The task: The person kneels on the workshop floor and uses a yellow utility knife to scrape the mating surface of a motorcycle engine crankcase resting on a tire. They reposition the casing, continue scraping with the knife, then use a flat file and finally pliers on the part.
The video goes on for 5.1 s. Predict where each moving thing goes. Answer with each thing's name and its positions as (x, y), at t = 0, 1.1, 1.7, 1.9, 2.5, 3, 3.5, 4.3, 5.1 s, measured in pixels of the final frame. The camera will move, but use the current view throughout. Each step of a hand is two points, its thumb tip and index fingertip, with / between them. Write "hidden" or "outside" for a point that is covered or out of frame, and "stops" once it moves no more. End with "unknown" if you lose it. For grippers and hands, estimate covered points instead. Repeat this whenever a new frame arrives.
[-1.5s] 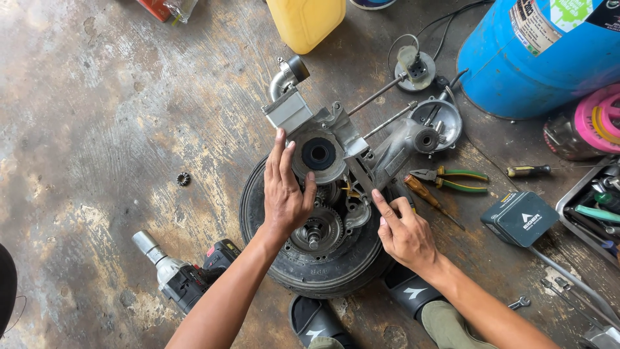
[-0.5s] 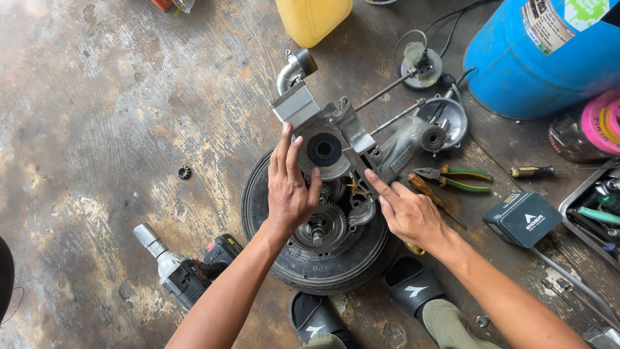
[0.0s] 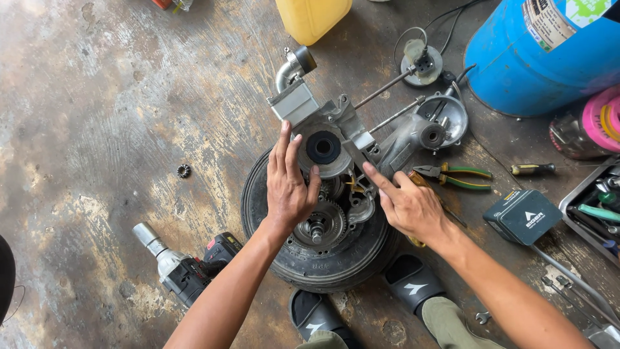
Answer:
flat file with yellow handle: (385, 194) (386, 185) (387, 199) (386, 183) (385, 199) (387, 190) (387, 181) stops
right hand: (385, 192)/(364, 165) (386, 183)/(365, 156) (385, 199)/(364, 172) (384, 181)/(363, 154) (383, 198)/(362, 173) (384, 185)/(364, 159) (386, 178)/(366, 151) stops

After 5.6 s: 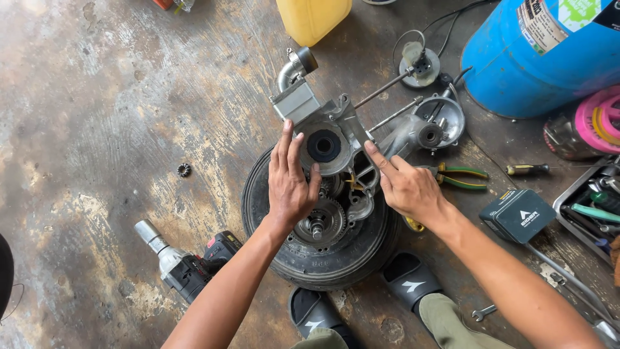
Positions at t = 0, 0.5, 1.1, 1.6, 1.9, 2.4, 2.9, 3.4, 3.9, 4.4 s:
flat file with yellow handle: (387, 175) (384, 188) (383, 186) (382, 177) (384, 189) (379, 181) (380, 187) (382, 198) (384, 189) (385, 173)
right hand: (383, 171)/(364, 143) (382, 182)/(363, 155) (382, 182)/(362, 154) (379, 173)/(360, 146) (381, 185)/(362, 159) (378, 180)/(357, 150) (378, 184)/(357, 156) (380, 199)/(359, 172) (381, 185)/(361, 159) (382, 169)/(362, 141)

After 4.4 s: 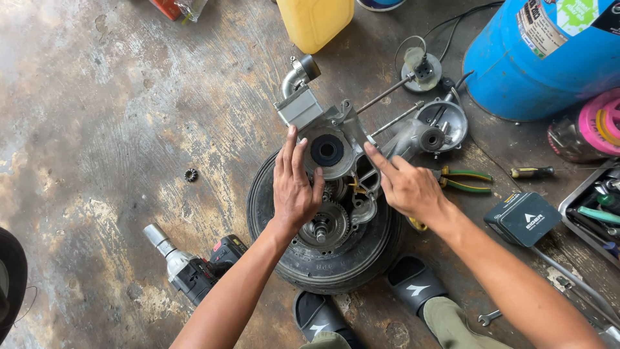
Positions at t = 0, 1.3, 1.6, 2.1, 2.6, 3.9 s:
flat file with yellow handle: (387, 175) (391, 176) (389, 189) (388, 181) (387, 185) (387, 189)
right hand: (385, 172)/(365, 144) (387, 173)/(368, 145) (386, 185)/(368, 158) (387, 176)/(370, 146) stops

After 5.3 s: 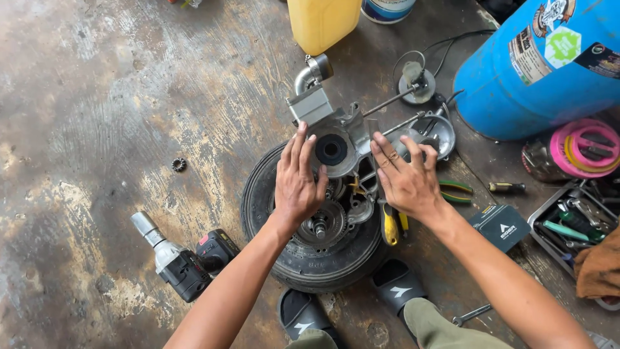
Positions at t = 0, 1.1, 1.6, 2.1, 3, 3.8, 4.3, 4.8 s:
flat file with yellow handle: (383, 182) (381, 189) (382, 191) (385, 199) (384, 189) (384, 190) (383, 197) (384, 187)
left hand: (324, 166)/(314, 134) (323, 168)/(311, 133) (324, 170)/(295, 131) stops
right hand: (380, 166)/(369, 141) (381, 175)/(369, 148) (379, 176)/(368, 150) (383, 186)/(373, 160) (384, 175)/(374, 148) (385, 178)/(372, 151) (381, 184)/(372, 158) (382, 173)/(372, 146)

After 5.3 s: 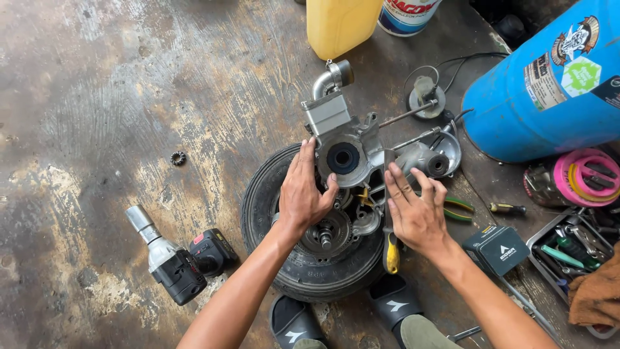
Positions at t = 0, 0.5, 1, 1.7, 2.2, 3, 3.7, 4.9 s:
flat file with yellow handle: (390, 210) (393, 197) (390, 212) (394, 205) (393, 213) (394, 211) stops
right hand: (391, 198)/(383, 171) (394, 184)/(384, 156) (390, 198)/(381, 171) (395, 190)/(387, 162) (391, 200)/(386, 173) (393, 197)/(386, 170) (395, 192)/(391, 166) (395, 193)/(387, 165)

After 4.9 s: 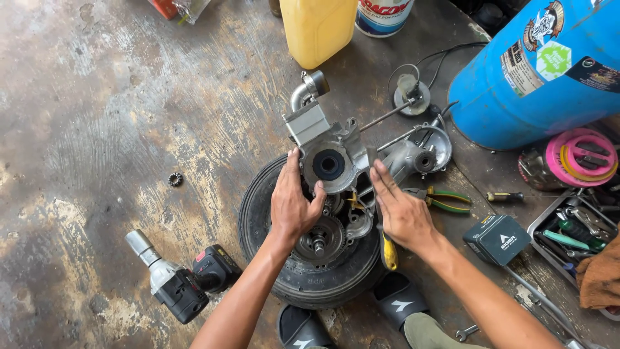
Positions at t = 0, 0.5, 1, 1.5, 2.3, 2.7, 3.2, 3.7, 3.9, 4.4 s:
right hand: (381, 195)/(369, 168) (380, 204)/(371, 177) (380, 199)/(371, 172) (380, 206)/(369, 179) (383, 208)/(372, 179) (382, 192)/(372, 165) (378, 198)/(370, 169) (382, 186)/(371, 157) (381, 198)/(371, 171) (383, 189)/(371, 160)

